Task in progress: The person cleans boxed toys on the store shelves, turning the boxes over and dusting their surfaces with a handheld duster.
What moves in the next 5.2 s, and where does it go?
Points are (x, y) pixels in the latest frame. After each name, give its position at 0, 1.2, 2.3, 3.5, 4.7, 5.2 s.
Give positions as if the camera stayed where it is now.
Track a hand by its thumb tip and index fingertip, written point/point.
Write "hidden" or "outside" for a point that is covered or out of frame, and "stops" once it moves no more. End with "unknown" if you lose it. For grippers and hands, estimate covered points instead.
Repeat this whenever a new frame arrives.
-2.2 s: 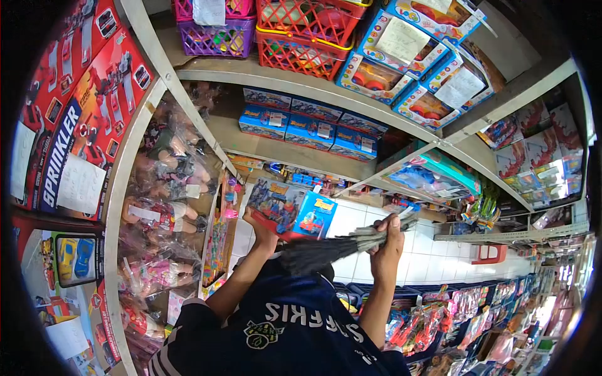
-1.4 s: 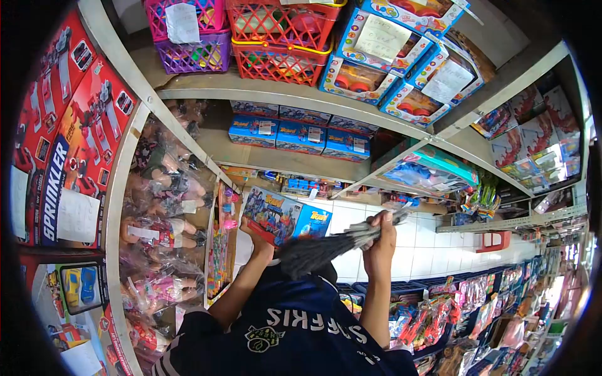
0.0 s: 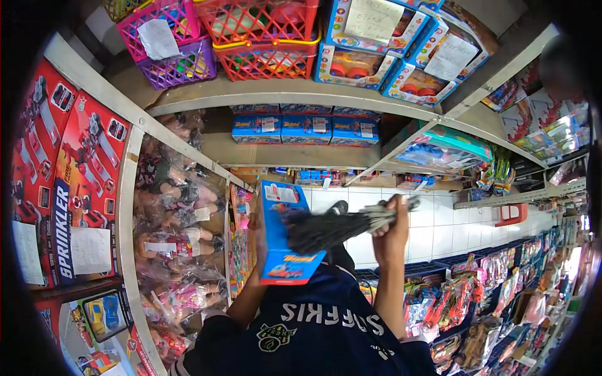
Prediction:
black feather duster: (346, 224) (369, 241) (450, 229) (445, 231) (448, 207) (455, 209)
right hand: (405, 198)/(391, 210) (423, 195)/(409, 207) (484, 205)/(471, 215) (471, 197)/(462, 207) (475, 186)/(465, 197) (487, 185)/(477, 194)

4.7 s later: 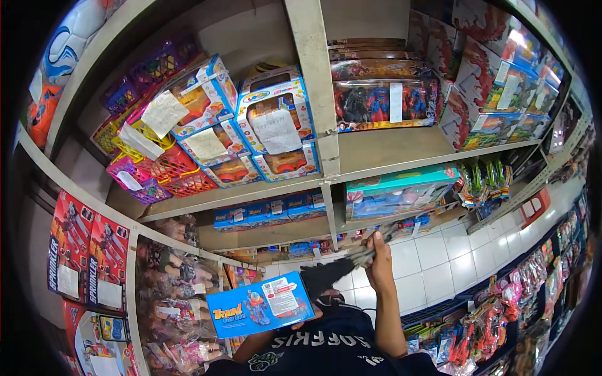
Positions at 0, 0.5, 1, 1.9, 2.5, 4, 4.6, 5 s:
black feather duster: (344, 265) (342, 268) (335, 274) (366, 299) (363, 298) (230, 312) (226, 341) (231, 326)
right hand: (380, 233)/(372, 249) (389, 230)/(376, 244) (378, 236)/(368, 252) (404, 255)/(393, 267) (397, 268)/(389, 280) (250, 289)/(250, 300) (225, 294)/(227, 308) (242, 290)/(241, 301)

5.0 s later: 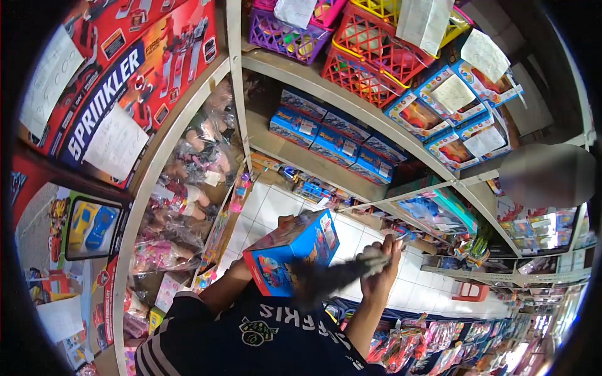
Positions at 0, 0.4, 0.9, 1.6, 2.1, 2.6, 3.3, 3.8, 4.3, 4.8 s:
blue toy train box: hidden (307, 237) (311, 216) (298, 219) (291, 222) (298, 216) (316, 208) (333, 218) (327, 214) (330, 220)
black feather duster: (342, 273) (364, 261) (358, 246) (345, 260) (363, 269) (360, 268) (385, 260) (357, 253) (346, 247) (340, 249)
right hand: (403, 240)/(386, 250) (420, 249)/(404, 258) (410, 248)/(396, 250) (404, 245)/(387, 250) (410, 259)/(395, 266) (403, 263)/(387, 268) (424, 272)/(409, 271) (402, 257)/(387, 259) (391, 247)/(376, 251) (385, 244)/(366, 249)

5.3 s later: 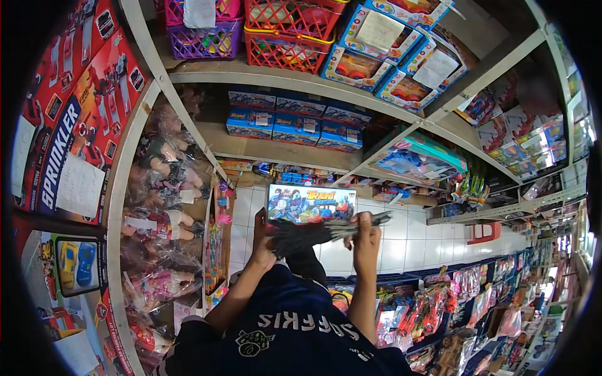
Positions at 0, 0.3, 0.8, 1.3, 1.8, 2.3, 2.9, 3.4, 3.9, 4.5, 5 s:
blue toy train box: (311, 207) (297, 211) (302, 223) (304, 234) (303, 237) (301, 234) (304, 239) (306, 224) (315, 201) (314, 202) (270, 200)
black feather duster: (325, 232) (362, 237) (341, 218) (321, 216) (305, 217) (316, 201) (348, 212) (353, 206) (358, 193) (382, 182) (371, 183)
left hand: (277, 229)/(271, 211) (265, 230)/(260, 212) (282, 238)/(267, 216) (296, 256)/(278, 214) (299, 257)/(264, 203) (298, 255)/(270, 205) (282, 245)/(280, 208) (264, 222)/(266, 196) (273, 190)/(269, 177) (279, 196)/(278, 181) (215, 205)/(229, 184)
right hand: (365, 215)/(351, 225) (406, 226)/(392, 233) (389, 206)/(373, 214) (368, 194)/(355, 208) (345, 185)/(332, 205) (351, 179)/(340, 195) (399, 185)/(386, 197) (412, 188)/(391, 195) (368, 205)/(356, 202) (401, 202)/(387, 192) (416, 200)/(390, 191)

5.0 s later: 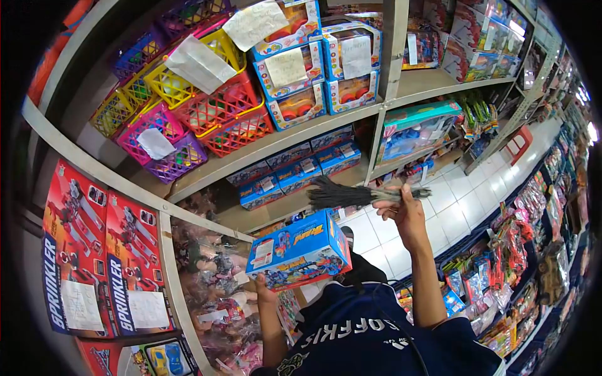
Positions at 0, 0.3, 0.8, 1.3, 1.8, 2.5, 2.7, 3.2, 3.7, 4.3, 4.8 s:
blue toy train box: (299, 251) (303, 263) (321, 273) (343, 284) (339, 284) (342, 265) (355, 257) (372, 254) (375, 251) (375, 239) (418, 199)
black feather duster: (363, 196) (355, 210) (365, 229) (349, 259) (346, 256) (394, 234) (413, 247) (453, 249) (460, 248) (463, 233) (468, 181)
left hand: (257, 277)/(262, 255) (270, 289)/(258, 266) (298, 297)/(275, 262) (327, 308)/(302, 272) (323, 311)/(292, 273) (322, 291)/(299, 253) (334, 283)/(313, 240) (344, 271)/(328, 225) (348, 260)/(335, 221) (354, 248)/(336, 228) (413, 207)/(380, 174)
right hand: (409, 185)/(386, 190) (401, 188)/(379, 195) (408, 206)/(389, 217) (390, 228)/(371, 242) (379, 222)/(364, 241) (432, 201)/(416, 218) (450, 209)/(434, 224) (488, 236)/(469, 245) (493, 245)/(476, 251) (491, 219)/(478, 226) (490, 170)/(479, 178)

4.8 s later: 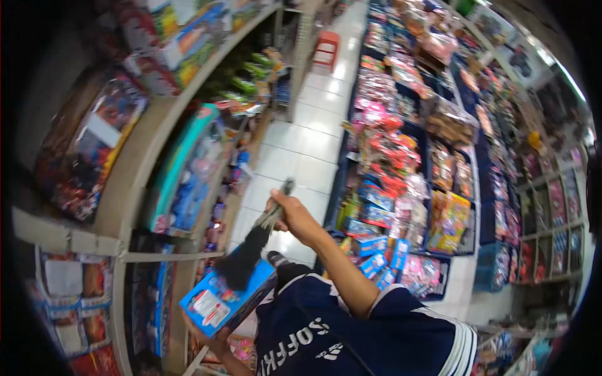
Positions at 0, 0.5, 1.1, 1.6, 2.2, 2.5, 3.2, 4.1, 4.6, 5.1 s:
blue toy train box: (229, 296) (217, 267) (214, 268) (211, 279) (196, 349) (194, 373) outside outside outside outside
black feather duster: (256, 239) (198, 251) (211, 240) (211, 250) (181, 327) (179, 359) (187, 372) outside (202, 338) (205, 346)
left hand: (226, 329)/(183, 307) (228, 301)/(179, 286) (230, 294)/(182, 274) (229, 306)/(182, 286) (220, 367)/(179, 355) outside outside outside outside outside
right hand: (275, 190)/(269, 213) (198, 190)/(202, 212) (210, 178)/(215, 199) (203, 188)/(210, 209) (152, 284)/(165, 297) (147, 326)/(162, 336) (156, 346)/(169, 354) (159, 353)/(174, 360) (177, 307)/(188, 318) (173, 314)/(185, 325)

